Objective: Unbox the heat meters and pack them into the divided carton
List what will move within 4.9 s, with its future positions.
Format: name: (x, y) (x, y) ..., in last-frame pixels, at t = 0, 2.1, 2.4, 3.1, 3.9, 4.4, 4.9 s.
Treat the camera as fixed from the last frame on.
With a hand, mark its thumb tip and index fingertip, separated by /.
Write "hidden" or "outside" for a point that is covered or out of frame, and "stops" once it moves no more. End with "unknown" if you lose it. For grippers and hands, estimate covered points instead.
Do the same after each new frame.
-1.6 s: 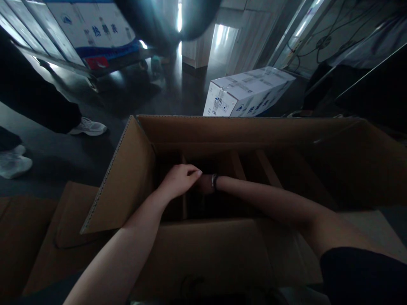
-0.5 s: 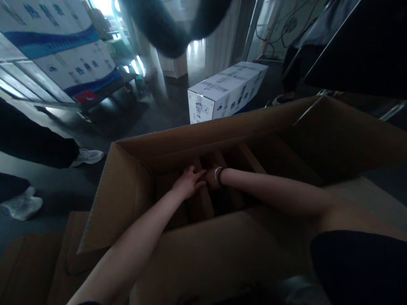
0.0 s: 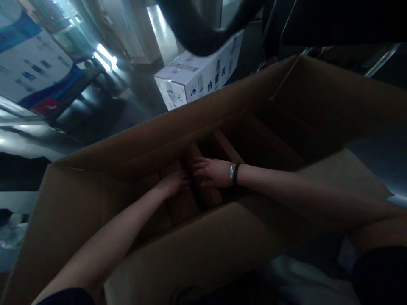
blue heat meter with coiled cable: hidden hidden hidden (214, 151) (220, 163) (209, 174) (202, 181)
brown cardboard divider flap: (203, 175) (171, 185) (173, 185) (167, 175) (167, 175) (179, 185) (178, 183)
left hand: (188, 189)/(191, 185) (203, 217)/(210, 209) (204, 216)/(209, 209) (198, 189)/(200, 171) (184, 171)/(191, 162) (197, 198)/(200, 190) (210, 210)/(212, 207)

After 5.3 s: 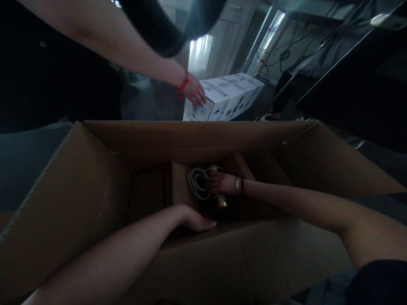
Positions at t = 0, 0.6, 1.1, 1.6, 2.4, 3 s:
blue heat meter with coiled cable: (213, 188) (206, 193) (213, 185) hidden hidden hidden
brown cardboard divider flap: (182, 188) (190, 203) (205, 200) (220, 190) (206, 182) (201, 187)
brown cardboard divider flap: (245, 174) (245, 174) (245, 174) (255, 172) (308, 166) (312, 164)
left hand: (221, 227)/(218, 228) (197, 181)/(196, 184) (199, 181)/(209, 170) (222, 196)/(231, 186) (235, 206)/(235, 204) (227, 202)/(229, 191)
right hand: (214, 192)/(211, 195) (203, 179)/(197, 172) (212, 209)/(206, 204) (226, 191)/(221, 179) (269, 206)/(253, 191) (267, 199)/(254, 174)

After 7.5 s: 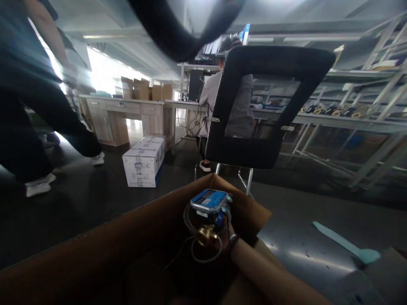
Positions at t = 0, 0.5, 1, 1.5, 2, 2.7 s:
blue heat meter with coiled cable: (209, 213) (217, 210) (188, 271) (186, 273) (194, 272) (183, 262)
brown cardboard divider flap: hidden hidden outside outside outside (167, 293)
left hand: (208, 222)/(203, 216) (197, 251)/(201, 245) (167, 262)/(173, 249) (164, 265)/(168, 253) (138, 287)/(142, 254) (152, 264)/(148, 248)
right hand: (211, 212)/(192, 227) (217, 212)/(206, 224) (186, 260)/(186, 260) (198, 277)/(199, 283) (200, 268)/(196, 275) (194, 298)/outside

